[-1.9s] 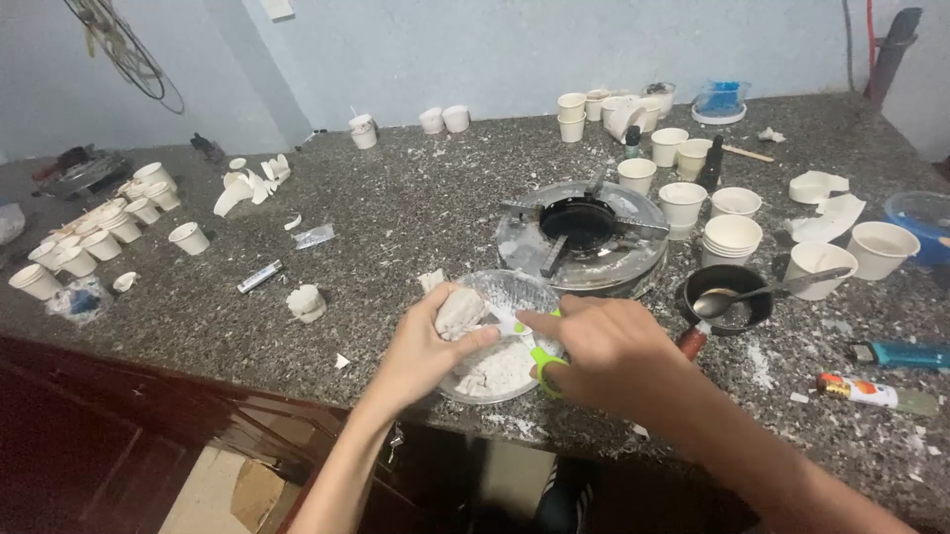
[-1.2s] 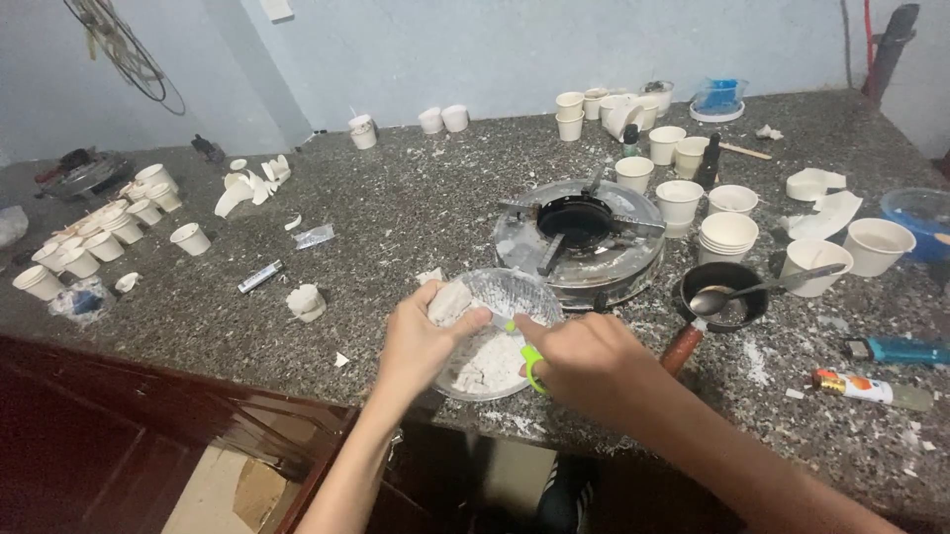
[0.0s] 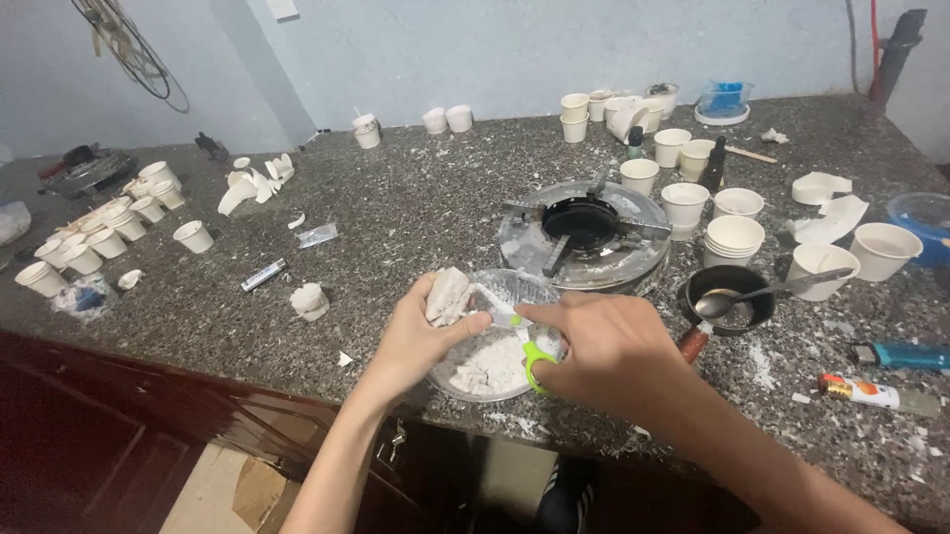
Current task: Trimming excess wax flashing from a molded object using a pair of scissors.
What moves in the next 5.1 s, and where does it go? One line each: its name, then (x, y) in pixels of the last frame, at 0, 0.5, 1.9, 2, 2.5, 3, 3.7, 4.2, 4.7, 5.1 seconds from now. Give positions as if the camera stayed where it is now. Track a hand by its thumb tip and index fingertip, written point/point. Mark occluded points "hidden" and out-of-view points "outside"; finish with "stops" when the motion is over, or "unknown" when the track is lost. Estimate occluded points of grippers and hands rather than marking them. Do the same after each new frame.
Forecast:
white molded wax piece: (448, 297) (456, 305) (443, 302) (443, 298) (455, 304) (455, 304) (449, 297) (449, 295) (453, 303) (462, 312)
left hand: (495, 319)/(463, 287) (500, 323)/(473, 302) (497, 314)/(470, 290) (493, 320)/(465, 289) (498, 334)/(472, 298) (494, 321)/(474, 306) (489, 309)/(465, 283) (487, 306)/(468, 288) (501, 321)/(477, 297) (505, 340)/(477, 310)
right hand: (550, 346)/(525, 308) (554, 354)/(530, 314) (517, 364)/(508, 335) (528, 357)/(520, 332) (557, 346)/(530, 311) (541, 371)/(529, 327) (510, 357)/(515, 325) (553, 366)/(525, 319) (580, 356)/(548, 319) (559, 370)/(541, 344)

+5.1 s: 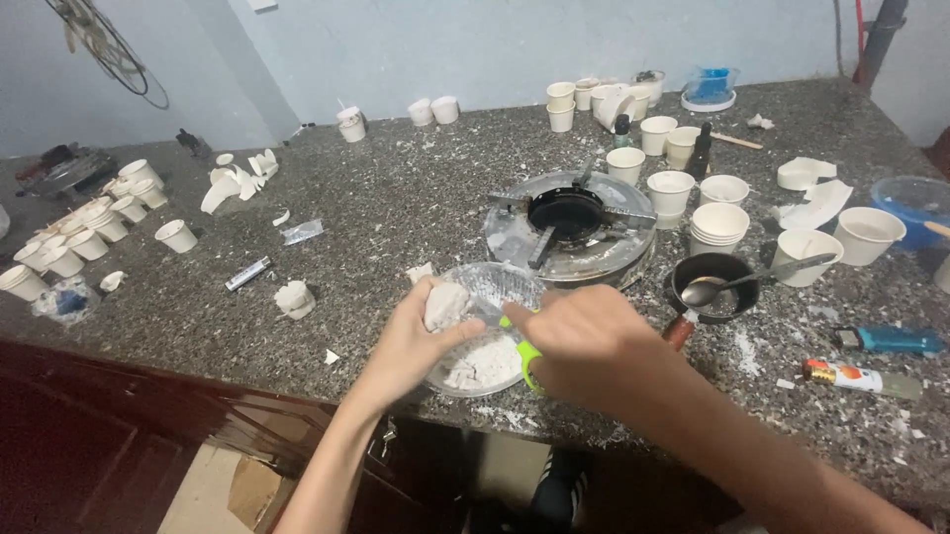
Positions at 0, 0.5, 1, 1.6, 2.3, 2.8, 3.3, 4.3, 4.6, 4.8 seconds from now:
green-handled scissors: (515, 332) (499, 334) (502, 323) (507, 317) (501, 336) (499, 311) (507, 318) (489, 333) (488, 325) (509, 322)
white molded wax piece: (445, 306) (432, 297) (427, 300) (427, 292) (435, 302) (429, 294) (432, 294) (422, 306) (414, 299) (420, 289)
left hand: (489, 333)/(461, 304) (484, 308)/(455, 298) (483, 304)/(450, 295) (473, 315)/(444, 280) (482, 313)/(453, 298) (475, 295)/(449, 294) (395, 260)/(459, 295) (459, 330)/(445, 303) (437, 309)/(448, 293) (400, 257)/(449, 299)
right hand: (543, 361)/(526, 336) (519, 366)/(506, 325) (493, 348)/(490, 327) (528, 351)/(510, 302) (515, 367)/(523, 336) (488, 327)/(486, 313) (518, 344)/(514, 300) (480, 367)/(482, 328) (472, 354)/(476, 318) (499, 359)/(498, 315)

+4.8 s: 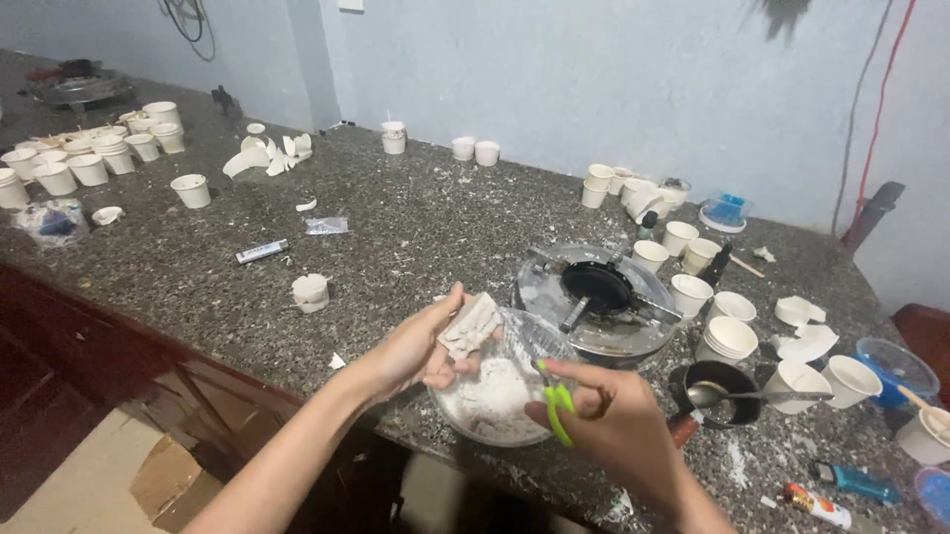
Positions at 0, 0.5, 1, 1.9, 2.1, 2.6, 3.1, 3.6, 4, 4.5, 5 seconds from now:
white molded wax piece: (471, 325) (473, 311) (495, 309) (492, 299) (480, 295) (494, 315) (493, 314) (503, 313) stops
left hand: (462, 290)/(495, 342) (473, 288)/(497, 292) (491, 284)/(522, 288) (494, 275)/(514, 301) (476, 267)/(501, 271) (498, 295)/(522, 292) (495, 294)/(509, 318) (503, 291)/(525, 304) (499, 291)/(514, 309) (503, 295)/(515, 298) (501, 287)/(509, 321)
right hand: (532, 414)/(532, 369) (552, 403)/(553, 372) (567, 403)/(562, 361) (563, 405)/(545, 371) (556, 412)/(561, 385) (541, 408)/(558, 383) (550, 406)/(544, 391) (541, 415)/(566, 381) (566, 411)/(557, 378) (538, 416)/(562, 393) (542, 404)/(553, 375)

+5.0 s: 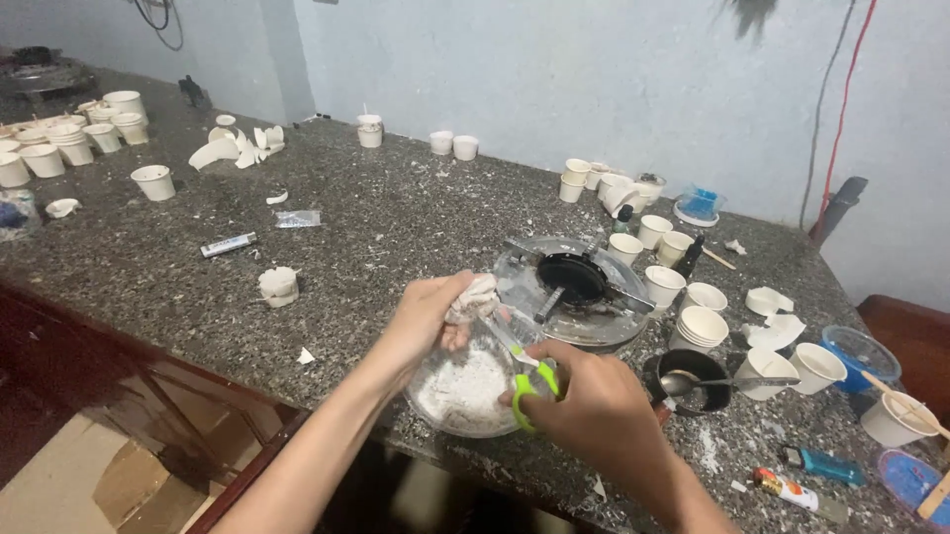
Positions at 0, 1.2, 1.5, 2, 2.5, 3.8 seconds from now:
green-handled scissors: (522, 362) (516, 367) (513, 373) (519, 371) (533, 367) (529, 340)
white molded wax piece: (473, 300) (468, 323) (460, 325) (456, 320) (474, 308) (449, 308)
left hand: (473, 278)/(481, 311) (461, 261)/(476, 292) (460, 266)/(465, 341) (454, 273)/(462, 284) (470, 281)/(502, 302) (459, 320)/(459, 285)
right hand: (513, 394)/(525, 365) (525, 404)/(521, 348) (524, 407)/(515, 357) (525, 407)/(518, 369) (520, 398)/(535, 372) (543, 371)/(550, 339)

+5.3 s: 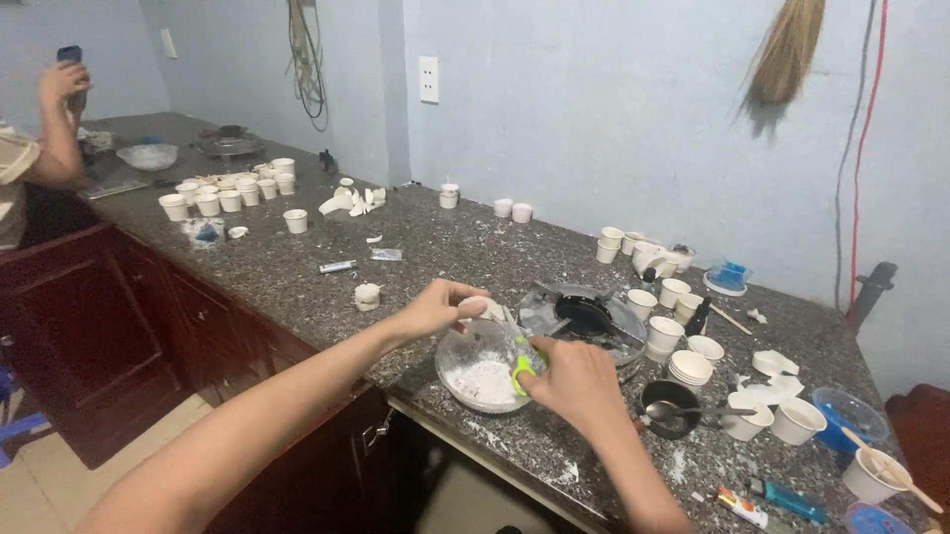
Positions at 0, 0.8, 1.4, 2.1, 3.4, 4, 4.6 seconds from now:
green-handled scissors: (521, 349) (500, 334) (483, 312) (484, 317) (522, 353) (516, 367) (525, 362)
white molded wax piece: (482, 309) (461, 300) (456, 301) (457, 298) (462, 327) (460, 307) (463, 332)
left hand: (492, 310)/(493, 298) (466, 297)/(462, 306) (444, 293)/(450, 297) (446, 291)/(458, 300) (454, 339)/(465, 311) (454, 313)/(453, 293) (462, 339)/(469, 317)
right hand: (517, 383)/(532, 355) (503, 357)/(514, 343) (486, 325)/(493, 314) (481, 338)/(489, 322) (538, 380)/(526, 344) (514, 391)/(518, 360) (524, 382)/(526, 367)

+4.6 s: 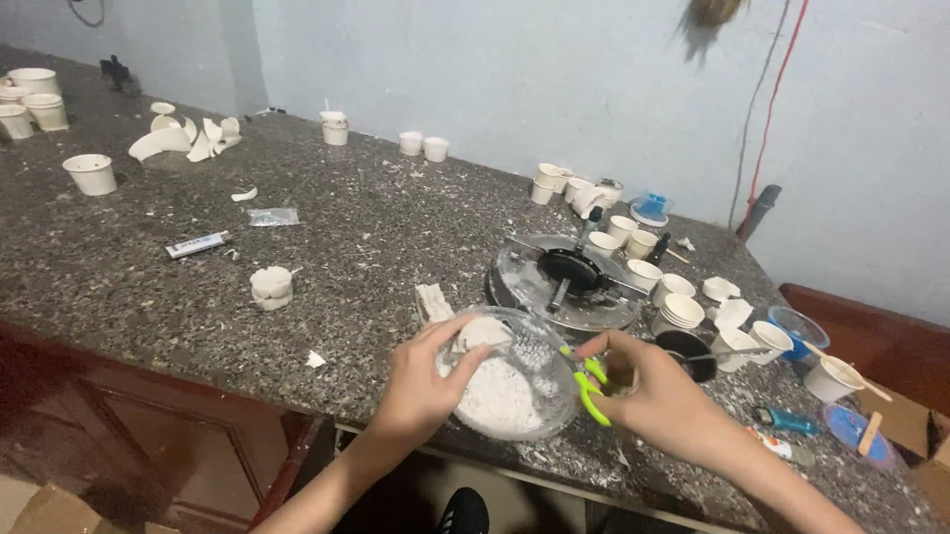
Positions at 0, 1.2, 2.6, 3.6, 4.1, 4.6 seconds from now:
green-handled scissors: (574, 365) (558, 378) (566, 381) (570, 379) (566, 381) (575, 371)
white molded wax piece: (481, 335) (481, 338) (476, 333) (471, 339) (487, 358) (484, 348)
left hand: (487, 349)/(481, 311) (479, 357)/(480, 312) (473, 351)/(467, 306) (462, 355)/(471, 319) (471, 375)/(496, 345) (463, 365)/(483, 326)
right hand: (583, 396)/(575, 371) (572, 426)/(561, 387) (576, 421)/(567, 367) (594, 410)/(569, 355) (595, 413)/(566, 359) (599, 401)/(575, 351)

